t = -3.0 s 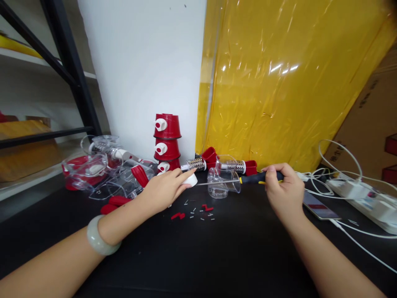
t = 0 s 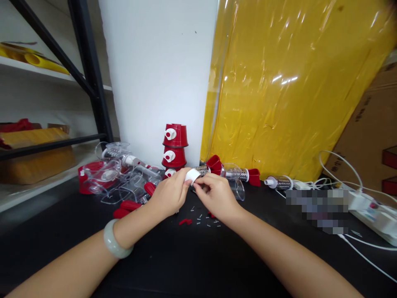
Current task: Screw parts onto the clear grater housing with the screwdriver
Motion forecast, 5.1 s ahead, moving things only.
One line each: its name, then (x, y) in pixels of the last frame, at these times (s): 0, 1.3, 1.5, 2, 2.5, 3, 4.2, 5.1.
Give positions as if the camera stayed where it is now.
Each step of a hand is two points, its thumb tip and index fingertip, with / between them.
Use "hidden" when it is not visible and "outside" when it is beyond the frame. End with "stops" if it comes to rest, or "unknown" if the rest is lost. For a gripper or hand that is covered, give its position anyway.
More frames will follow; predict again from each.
white crank handle with red grip: (190, 177) (186, 174) (185, 177) (192, 183) (192, 185) (183, 178) (141, 151) (180, 176)
white handle cover plate: hidden hidden hidden hidden hidden (205, 175) (161, 203) hidden
left hand: (189, 179)/(193, 172) (186, 175)/(188, 165) (185, 179)/(189, 161) (195, 192)/(196, 169) (191, 191)/(197, 174) (189, 183)/(190, 167) (136, 137)/(136, 138) (173, 177)/(181, 157)
right hand: (196, 185)/(192, 188) (205, 212)/(200, 216) (199, 201)/(197, 205) (201, 180)/(203, 189) (202, 180)/(207, 190) (214, 170)/(216, 182) (151, 195)/(156, 193) (188, 174)/(185, 175)

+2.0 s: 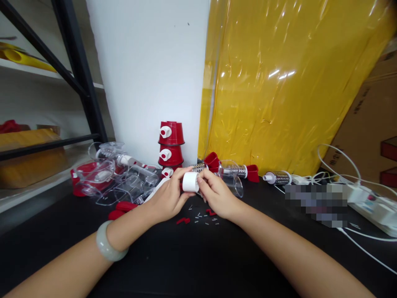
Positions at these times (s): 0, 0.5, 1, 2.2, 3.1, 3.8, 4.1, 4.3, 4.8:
white crank handle with red grip: (187, 182) (187, 184) (178, 177) (133, 150) (174, 175) (174, 188) (172, 199) stops
white handle cover plate: hidden hidden (201, 174) (157, 204) hidden hidden hidden hidden hidden
left hand: (191, 191)/(191, 168) (187, 190)/(192, 173) (184, 182)/(184, 165) (126, 136)/(127, 137) (167, 177)/(176, 155) (167, 163)/(183, 159) (175, 168)/(188, 166) (178, 168)/(189, 169) (187, 173)/(189, 189)
right hand: (197, 179)/(200, 187) (198, 178)/(203, 189) (209, 168)/(211, 180) (146, 195)/(152, 193) (183, 173)/(180, 174) (182, 180)/(181, 180) (181, 185)/(185, 188) (181, 187)/(186, 190) (180, 194)/(188, 193)

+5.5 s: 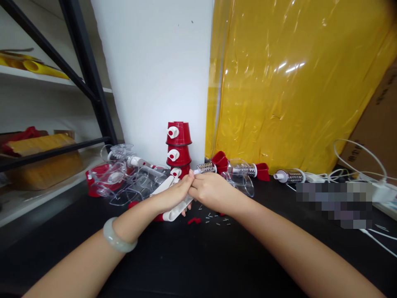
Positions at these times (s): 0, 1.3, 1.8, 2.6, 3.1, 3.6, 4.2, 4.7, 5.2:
white crank handle with red grip: (181, 205) (185, 202) (185, 202) (184, 200) (188, 206) (192, 205) (191, 196) (141, 216) (83, 238)
left hand: (196, 170)/(199, 191) (200, 191)/(201, 186) (201, 186)/(202, 187) (197, 179)/(200, 193) (202, 181)/(206, 197) (197, 190)/(200, 188) (185, 198)/(186, 191) unknown
right hand: (190, 193)/(190, 192) (208, 189)/(204, 188) (199, 190)/(196, 191) (197, 194)/(196, 183) (199, 201)/(195, 185) (202, 197)/(198, 189) (200, 186)/(200, 180) (191, 190)/(187, 174) (199, 176)/(195, 157)

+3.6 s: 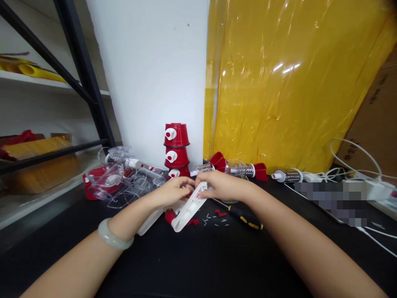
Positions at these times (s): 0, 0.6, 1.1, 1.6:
white crank handle with red grip: (190, 207) (188, 197) (138, 218) (80, 242)
left hand: (194, 192)/(198, 189) (182, 200)/(184, 193) unknown
right hand: (199, 198)/(196, 191) (197, 187)/(197, 181) (188, 191)/(184, 175) (196, 178)/(192, 158)

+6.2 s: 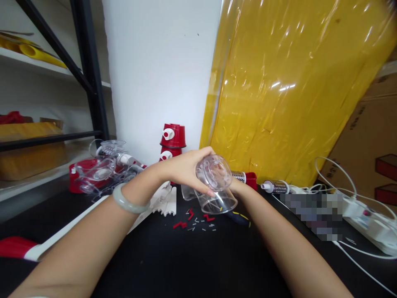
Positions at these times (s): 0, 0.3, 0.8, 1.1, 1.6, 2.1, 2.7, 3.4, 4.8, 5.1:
black and yellow screwdriver: (226, 212) (226, 212) (221, 208) (223, 204) (249, 179) (245, 177) (243, 180) (244, 180) (270, 201) (267, 202)
clear grater housing: (215, 184) (201, 170) (209, 160) (209, 159) (194, 163) (187, 169) (185, 169) (187, 172) (198, 198) (200, 232)
left hand: (213, 196)/(219, 164) (198, 184)/(207, 151) (205, 172)/(213, 140) (207, 173)/(212, 138) (201, 173)/(199, 143) (194, 181)/(195, 152) (190, 181)/(197, 154) (194, 184)/(197, 154) (206, 214)/(211, 175) (210, 249)/(205, 203)
right hand: (204, 176)/(201, 177) (217, 183)/(220, 187) (228, 219)/(231, 213) (231, 211)/(235, 208) (254, 183)/(257, 183) (252, 185)/(253, 180) (250, 187)/(252, 181) (250, 186)/(252, 182) (286, 202)/(284, 198) (286, 179)/(279, 188)

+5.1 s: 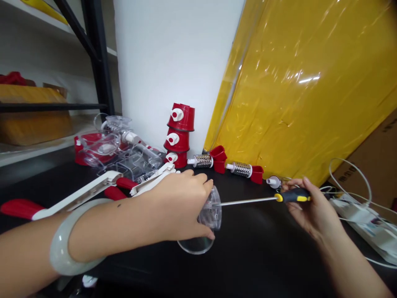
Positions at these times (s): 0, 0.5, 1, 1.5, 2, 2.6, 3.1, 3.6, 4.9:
black and yellow screwdriver: (278, 198) (273, 204) (274, 205) (273, 207) (273, 210) (273, 209) (273, 209) (272, 209) (272, 205)
left hand: (213, 236)/(210, 190) (208, 239)/(203, 196) (206, 229)/(203, 196) (205, 228)/(201, 200) stops
right hand: (301, 176)/(291, 185) (294, 197)/(289, 194) (294, 195)/(288, 196) (293, 195)/(289, 193) (297, 187)/(283, 195) (300, 189)/(286, 194) (313, 187)/(285, 196) (323, 190)/(286, 195) (291, 201)/(295, 192)

